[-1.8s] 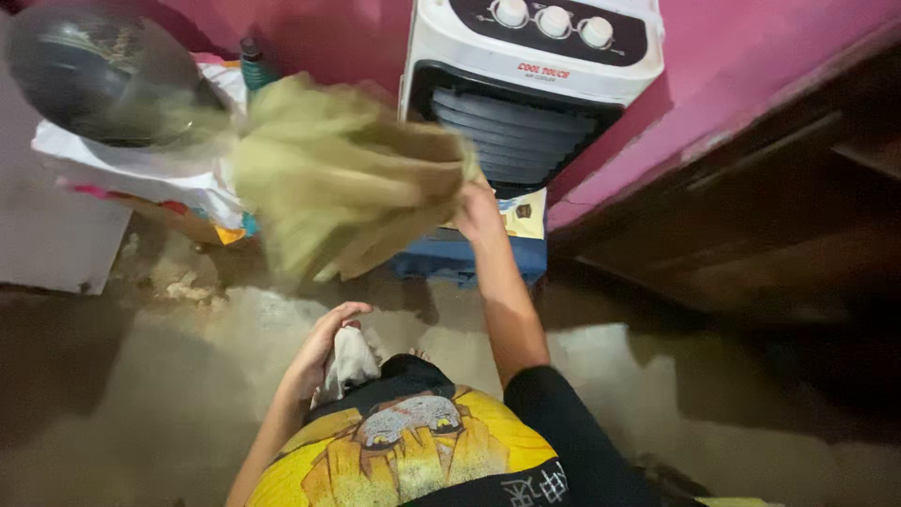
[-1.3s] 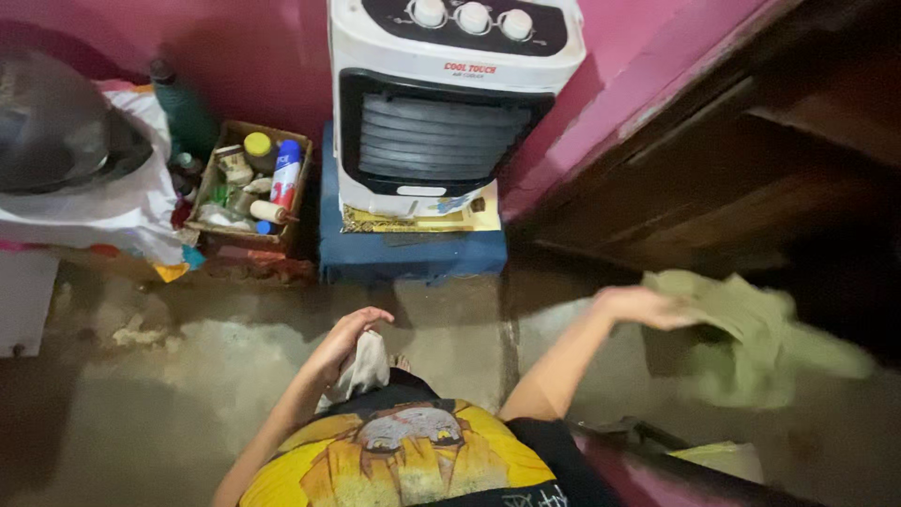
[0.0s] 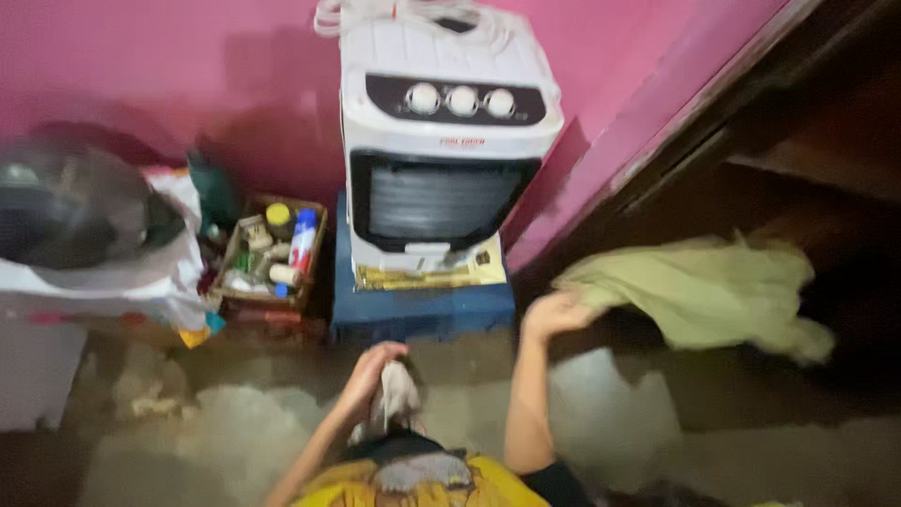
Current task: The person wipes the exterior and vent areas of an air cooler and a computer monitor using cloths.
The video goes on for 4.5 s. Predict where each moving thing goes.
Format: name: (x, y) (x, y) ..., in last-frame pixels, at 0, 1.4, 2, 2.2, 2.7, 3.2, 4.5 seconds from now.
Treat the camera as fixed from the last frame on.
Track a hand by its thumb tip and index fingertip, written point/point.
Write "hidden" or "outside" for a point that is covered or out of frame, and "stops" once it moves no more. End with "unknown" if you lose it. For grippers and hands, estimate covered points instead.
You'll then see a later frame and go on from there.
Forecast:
olive green cloth: (704, 293) (753, 118) (441, 312) (430, 220) (341, 297) (299, 336) (387, 308)
white frayed rag with colored print: (394, 397) (373, 407) (387, 408) (382, 401) (385, 326) (461, 288) (454, 237)
left hand: (390, 355)/(403, 355) (367, 366)/(379, 368) (378, 364)/(393, 363) (383, 344)/(401, 335) (349, 284)/(379, 279) (324, 342)/(331, 339) (386, 313)/(387, 307)
right hand: (573, 291)/(598, 288) (581, 262)/(604, 249) (480, 280)/(477, 277) (487, 267)/(482, 261) (389, 355)/(411, 308) (514, 260)/(529, 254) (421, 234)/(431, 222)

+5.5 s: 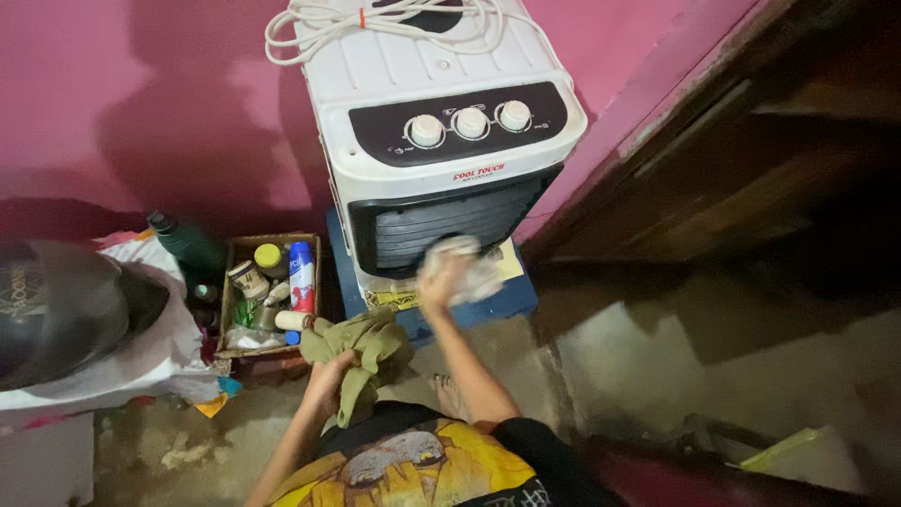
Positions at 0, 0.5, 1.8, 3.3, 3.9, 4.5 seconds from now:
olive green cloth: (360, 352) (340, 365) (255, 126) (280, 133) (277, 130) (276, 146)
white frayed rag with colored print: (462, 268) (354, 284) (490, 115) (532, 180) (518, 199) (386, 222)
left hand: (356, 360)/(357, 350) (346, 373)/(347, 364) (366, 145)/(319, 135) (356, 139)/(320, 123) (351, 137)/(322, 127) (338, 162)/(324, 147)
right hand: (429, 265)/(451, 246) (366, 257)/(371, 239) (373, 84)/(364, 78) (498, 126)/(505, 65) (504, 89)/(525, 83) (310, 117)/(324, 100)

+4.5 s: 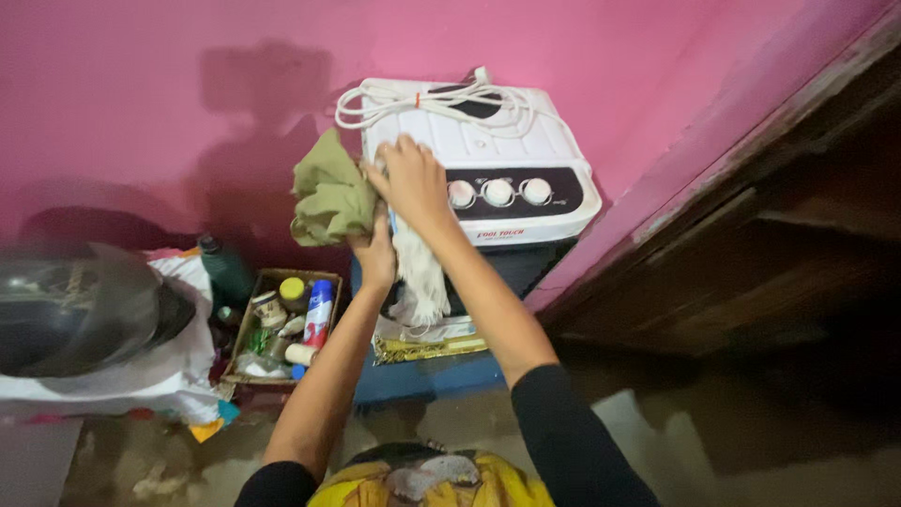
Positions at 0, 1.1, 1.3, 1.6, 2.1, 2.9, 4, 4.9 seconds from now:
white frayed rag with colored print: (417, 268) (569, 212) (565, 233) (568, 251) (460, 245) (550, 268) (441, 299) (405, 331)
left hand: (382, 211)/(371, 197) (373, 207)/(366, 198) (370, 209)/(358, 199) (365, 208)/(345, 198) (362, 210)/(345, 202) (367, 207)/(350, 197) (378, 208)/(375, 201) (376, 211)/(372, 201)
right hand: (369, 172)/(383, 160) (582, 127)/(593, 126) (588, 150)/(605, 153) (587, 190)/(596, 192) (412, 243)/(421, 238) (598, 233)/(599, 239) (418, 302)/(420, 290) (425, 329)/(424, 322)

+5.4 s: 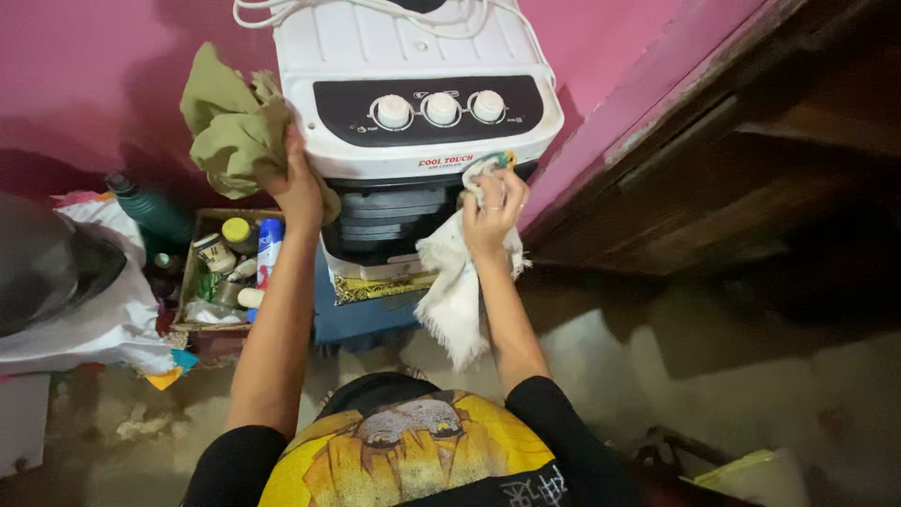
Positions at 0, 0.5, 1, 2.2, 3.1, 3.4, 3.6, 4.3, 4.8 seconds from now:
olive green cloth: (232, 124) (234, 127) (237, 127) (398, 287) (411, 251) (446, 209) (472, 211) (423, 279) (428, 325)
white frayed rag with colored print: (458, 275) (452, 286) (399, 248) (484, 309) (559, 289) (648, 255) (709, 253) (554, 365) (530, 334)
left hand: (293, 132)/(286, 121) (292, 134)/(279, 119) (295, 135)/(285, 122) (315, 303)/(319, 279) (346, 206)/(313, 161) (291, 215)/(299, 195) (290, 234)/(305, 226) (336, 262)/(412, 222) (376, 348)/(397, 295)
right hand: (473, 203)/(489, 193) (446, 266)/(450, 256) (379, 264)/(376, 256) (462, 280)/(456, 264) (558, 224)/(549, 213) (714, 174)/(702, 171) (793, 159)/(787, 147) (525, 345)/(509, 316) (529, 298)/(522, 297)

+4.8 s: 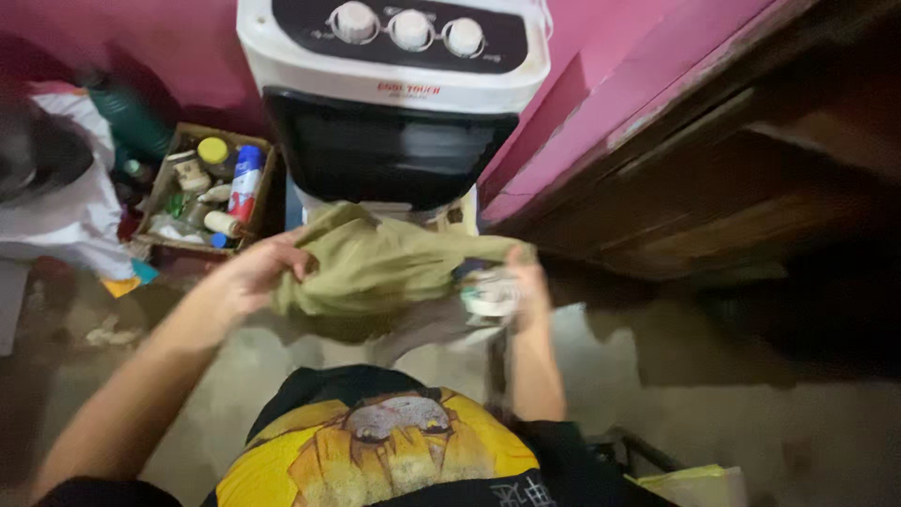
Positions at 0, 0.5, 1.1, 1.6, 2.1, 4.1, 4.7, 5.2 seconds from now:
olive green cloth: (377, 268) (374, 310) (406, 331) (392, 320) (374, 335) (389, 38) hidden hidden
white frayed rag with colored print: (487, 300) (572, 373) (608, 374) (627, 388) (664, 378) hidden outside outside
left hand: (307, 273)/(344, 226) (203, 285)/(224, 253) (231, 329)/(228, 280) (167, 277)/(163, 247) (36, 241)/(64, 253) (132, 261)/(148, 248) outside outside
right hand: (493, 263)/(487, 261) (579, 288)/(573, 286) (617, 308)/(615, 310) (647, 311)/(641, 304) (712, 308)/(713, 300) unknown

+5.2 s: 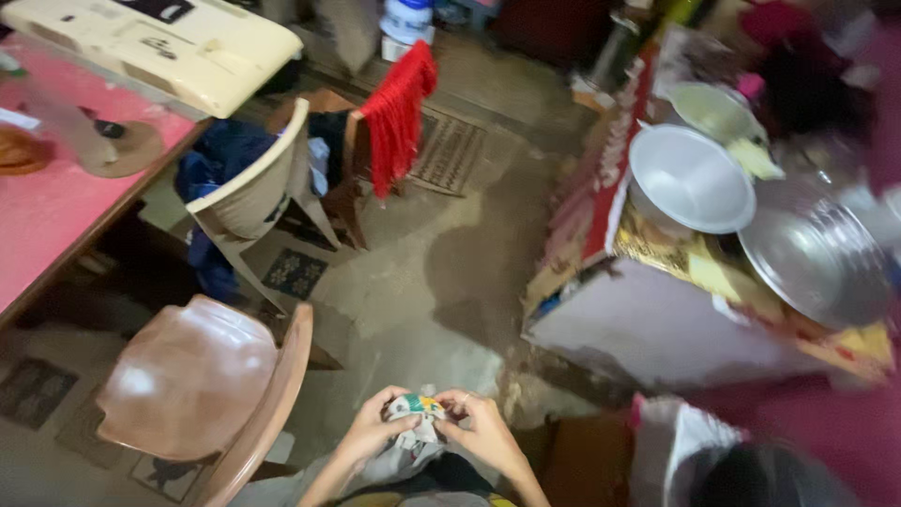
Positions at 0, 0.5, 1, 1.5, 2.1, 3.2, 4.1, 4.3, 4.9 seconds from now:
white frayed rag with colored print: (415, 420) (468, 262) (500, 121) (573, 83) (665, 67) (740, 43) (712, 40) (726, 30) (718, 32)
tangled black cable bundle: hidden hidden hidden (715, 83) (715, 83) (733, 82) (740, 65) (738, 48) (723, 74)
left hand: (418, 419)/(415, 400) (451, 265)/(460, 255) (492, 120)/(501, 121) (569, 63)/(573, 66) (681, 60)/(687, 67) (727, 71)/(728, 78) (758, 51)/(753, 59) (771, 44)/(768, 41) (747, 70)/(751, 66)
right hand: (437, 424)/(434, 398) (497, 247)/(487, 237) (505, 133)/(509, 119) (580, 93)/(582, 94) (671, 62)/(680, 80) (727, 40)/(747, 43) (704, 40)/(723, 35) (727, 31)/(738, 34) (714, 32)/(727, 33)

